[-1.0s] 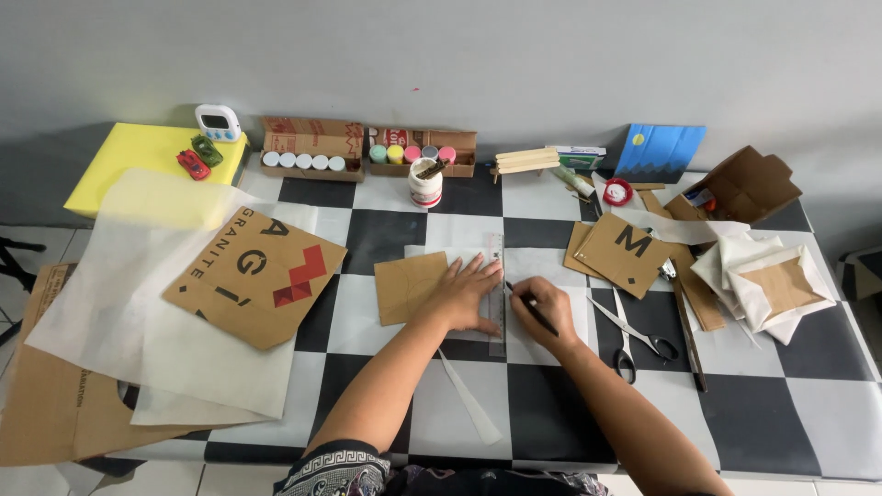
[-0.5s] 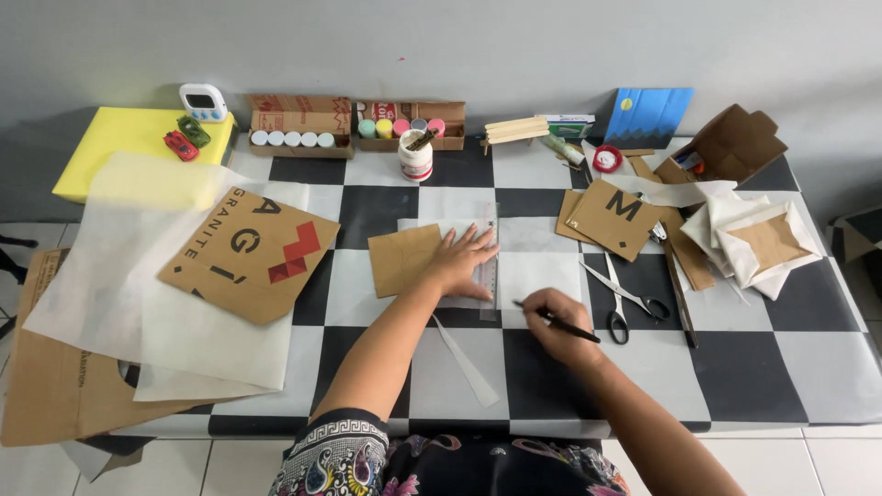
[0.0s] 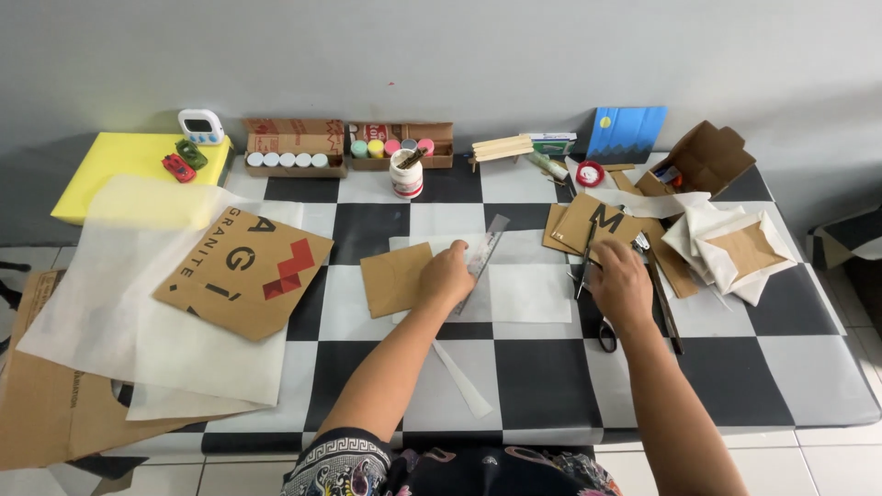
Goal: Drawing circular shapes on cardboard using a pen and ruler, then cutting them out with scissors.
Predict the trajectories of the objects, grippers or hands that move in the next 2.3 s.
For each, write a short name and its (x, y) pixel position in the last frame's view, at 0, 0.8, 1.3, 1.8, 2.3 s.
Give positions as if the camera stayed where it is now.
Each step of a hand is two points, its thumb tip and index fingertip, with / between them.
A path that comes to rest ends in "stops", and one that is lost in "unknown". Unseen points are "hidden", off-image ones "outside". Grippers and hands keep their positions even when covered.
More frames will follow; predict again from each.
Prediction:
black pen: (586, 258) (584, 234) (608, 241) stops
clear plastic ruler: (480, 263) (469, 199) (456, 201) stops
black-handled scissors: (601, 309) (601, 309) (606, 299) (604, 302) (567, 314)
small translucent white sheet: (496, 281) (496, 281) (485, 273) (471, 257) (473, 261)
plain brown cardboard square: (397, 278) (380, 272) (382, 277) (366, 291) (368, 301)
left hand: (468, 277)/(465, 250) (453, 219)/(454, 216) (473, 252)/(460, 249) (444, 238)/(439, 218) (446, 232)/(441, 229)
right hand: (599, 267)/(594, 247) (587, 265)/(585, 251) (593, 337)/(617, 302) (614, 338)/(625, 303) (586, 347)/(579, 327)

